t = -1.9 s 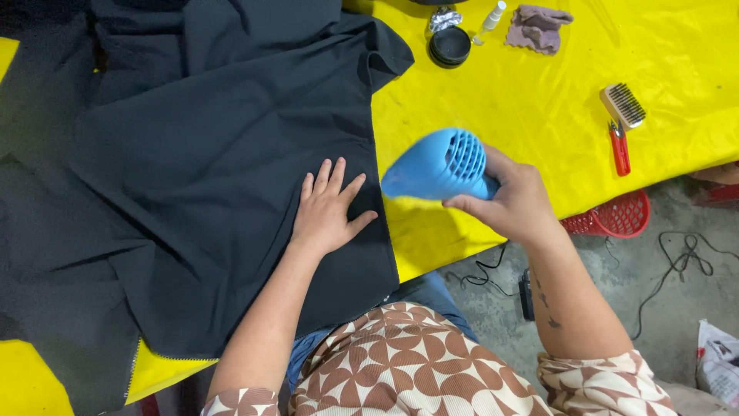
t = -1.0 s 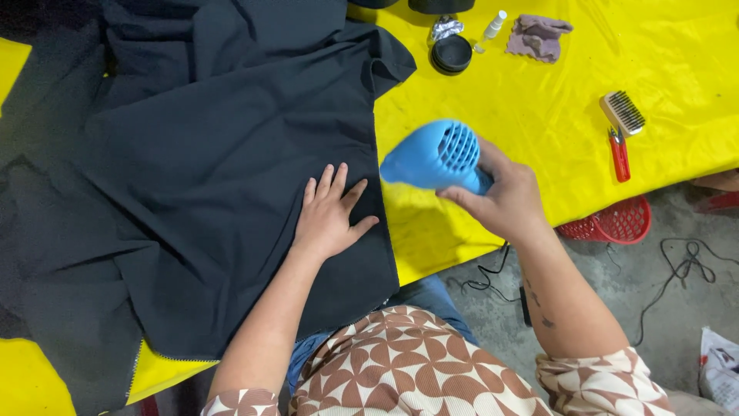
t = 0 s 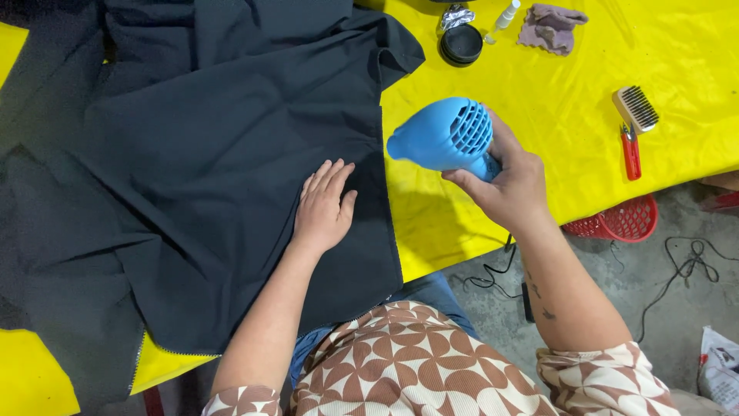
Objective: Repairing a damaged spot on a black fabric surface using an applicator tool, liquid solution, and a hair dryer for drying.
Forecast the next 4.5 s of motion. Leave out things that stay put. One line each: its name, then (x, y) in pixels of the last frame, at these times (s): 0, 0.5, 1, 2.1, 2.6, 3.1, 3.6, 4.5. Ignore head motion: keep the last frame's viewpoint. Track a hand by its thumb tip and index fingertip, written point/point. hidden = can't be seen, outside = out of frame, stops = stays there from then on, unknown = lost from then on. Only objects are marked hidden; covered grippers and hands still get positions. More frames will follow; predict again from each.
blue hair dryer: (447, 138) (438, 161) (453, 160) (454, 204) (453, 202) (457, 179) (447, 205) (441, 207)
left hand: (353, 192)/(353, 167) (358, 194)/(358, 175) (371, 198)/(368, 171) (358, 165)/(351, 139) (357, 165)/(350, 140) (360, 167)/(350, 140) (363, 176)/(352, 145) (363, 182)/(353, 152)
right hand: (443, 171)/(477, 110) (441, 193)/(464, 125) (457, 193)/(480, 127) (472, 238)/(471, 176) (465, 237)/(470, 171) (466, 212)/(482, 151) (462, 235)/(464, 176) (454, 234)/(454, 175)

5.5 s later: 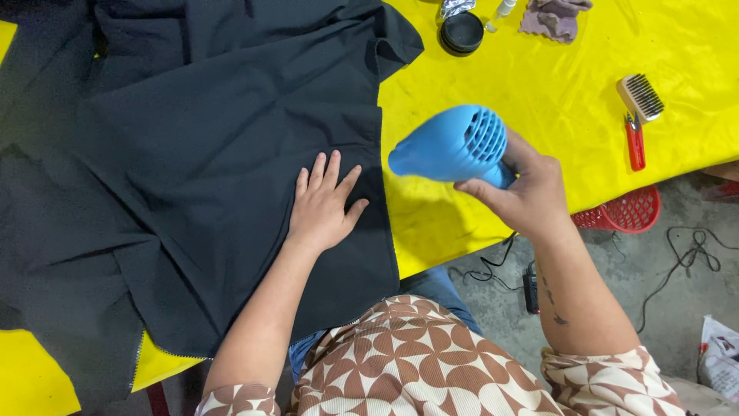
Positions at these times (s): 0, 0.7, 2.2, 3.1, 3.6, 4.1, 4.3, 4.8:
blue hair dryer: (454, 147) (462, 173) (454, 161) (462, 146) (462, 188) (469, 178) (463, 180) (476, 152)
left hand: (367, 200)/(358, 169) (355, 161)/(344, 131) (361, 183)/(350, 152) (372, 219)/(363, 191) (368, 190)/(359, 157) (347, 150)/(333, 119) (347, 153)/(332, 124) (359, 193)/(348, 164)
right hand: (458, 184)/(481, 126) (471, 210)/(483, 150) (460, 200)/(476, 145) (465, 182)/(486, 132) (476, 220)/(482, 162) (479, 215)/(488, 156) (472, 211)/(481, 156) (484, 183)/(500, 130)

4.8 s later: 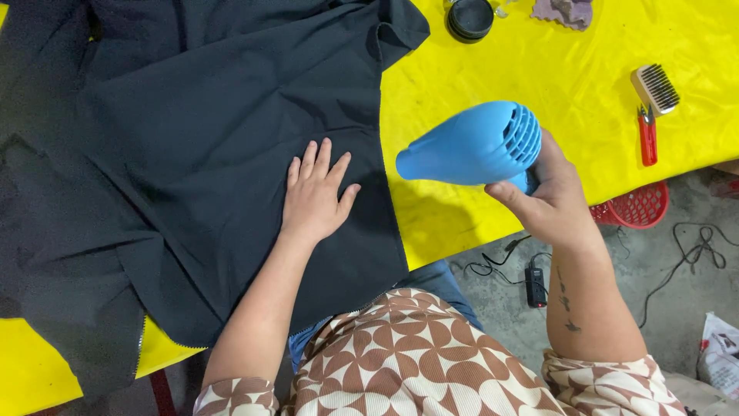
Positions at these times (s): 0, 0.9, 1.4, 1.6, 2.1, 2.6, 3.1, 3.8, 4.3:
blue hair dryer: (479, 146) (487, 124) (481, 133) (481, 134) (474, 136) (472, 141) (462, 150) (571, 73) (565, 79)
left hand: (358, 186)/(348, 155) (481, 237)/(477, 201) (483, 235)/(472, 185) (484, 238)/(474, 193) (484, 239)/(479, 193) (487, 244)/(470, 194) (489, 254)/(469, 221) (414, 191)/(391, 144) (432, 167)/(405, 121)
right hand: (487, 178)/(504, 122) (492, 171)/(504, 129) (487, 176)/(502, 134) (488, 176)/(503, 136) (477, 179)/(496, 136) (466, 188)/(491, 143) (460, 193)/(483, 147) (567, 89)/(599, 82) (565, 92)/(599, 87)

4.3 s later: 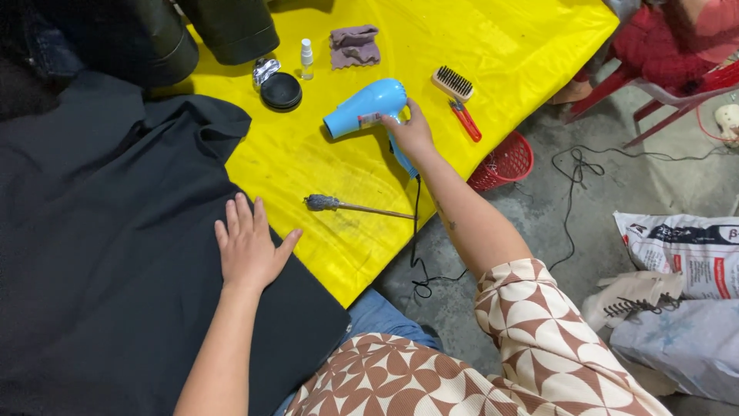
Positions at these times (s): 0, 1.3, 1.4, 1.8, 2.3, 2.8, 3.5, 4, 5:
applicator stick with gray cloth tip: (346, 206) (307, 257) (308, 253) (311, 247) (298, 256) (279, 246) (343, 235) (275, 232) (278, 238)
black zippered jacket: (121, 260) (121, 260) (121, 260) (121, 260) (121, 260) (75, 353) (107, 310) (104, 297) (113, 294)
left hand: (297, 229)/(257, 200) (281, 292)/(264, 268) (280, 292)/(264, 268) (279, 293)/(263, 269) (267, 311)/(248, 288) (275, 400)/(247, 377) (233, 346)/(213, 320) (271, 268)/(247, 239) (272, 273)/(258, 250)
right hand: (382, 117)/(408, 101) (289, 264)/(285, 248) (292, 257)/(289, 244) (297, 251)/(296, 236) (286, 265)/(284, 246) (268, 262)/(274, 228) (326, 254)/(334, 225) (272, 234)/(260, 211) (276, 239)/(269, 229)

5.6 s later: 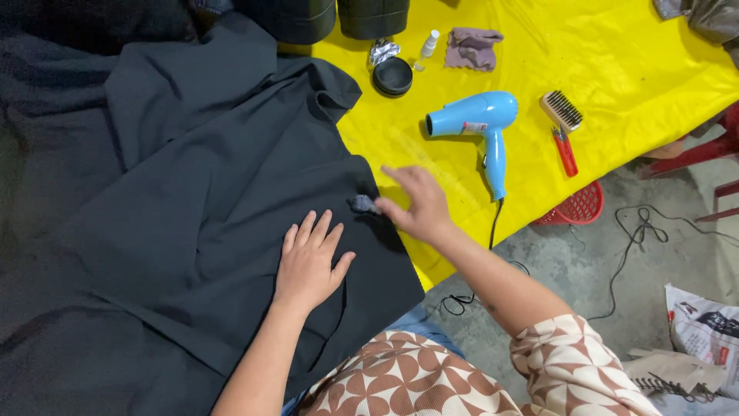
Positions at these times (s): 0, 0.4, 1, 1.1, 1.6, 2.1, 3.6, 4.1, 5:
applicator stick with gray cloth tip: (374, 208) (388, 214) (361, 211) (355, 218) (350, 219) (419, 181) (434, 192) stops
small clear spray bottle with white cap: (427, 49) (427, 49) (427, 49) (427, 49) (427, 49) (427, 49) (404, 154) (342, 206) (321, 183)
left hand: (353, 253)/(339, 226) (353, 250)/(340, 228) (354, 254)/(343, 228) (354, 254)/(343, 231) (352, 255)/(341, 233) (355, 254)/(341, 229) (353, 249)/(338, 228) (348, 249)/(338, 236) (222, 323)/(186, 301)
right hand: (376, 201)/(383, 170) (369, 173)/(381, 159) (360, 214)/(356, 197) (351, 219)/(343, 207) (343, 217)/(338, 207) (401, 175)/(392, 163) (401, 148)/(406, 128) (329, 216)/(332, 198) (311, 192)/(311, 179)

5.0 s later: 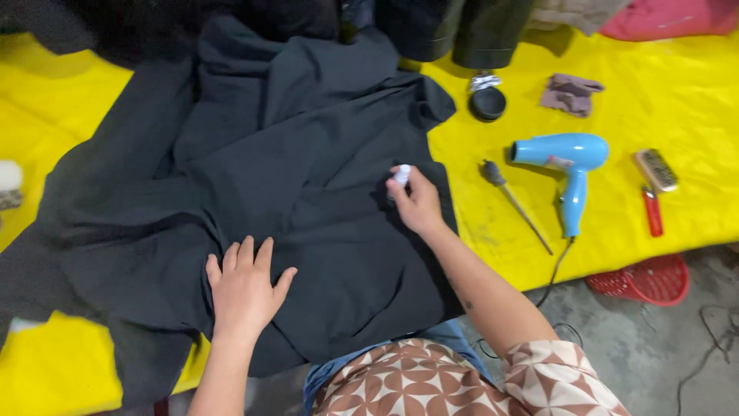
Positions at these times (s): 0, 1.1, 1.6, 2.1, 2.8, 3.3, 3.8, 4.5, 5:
small clear spray bottle with white cap: (400, 178) (485, 214) (489, 191) (496, 197) (505, 192) stops
left hand: (290, 269)/(268, 242) (389, 264)/(379, 232) (367, 296)/(363, 270) (205, 244)/(180, 232) (204, 223)/(181, 239) stops
right hand: (390, 181)/(393, 171) (476, 212)/(475, 200) (477, 189)/(480, 180) (480, 194)/(489, 184) (489, 189)/(496, 184) (490, 188)/(507, 175) (487, 192)/(513, 176) (488, 202)/(521, 183) (490, 210)/(525, 191)

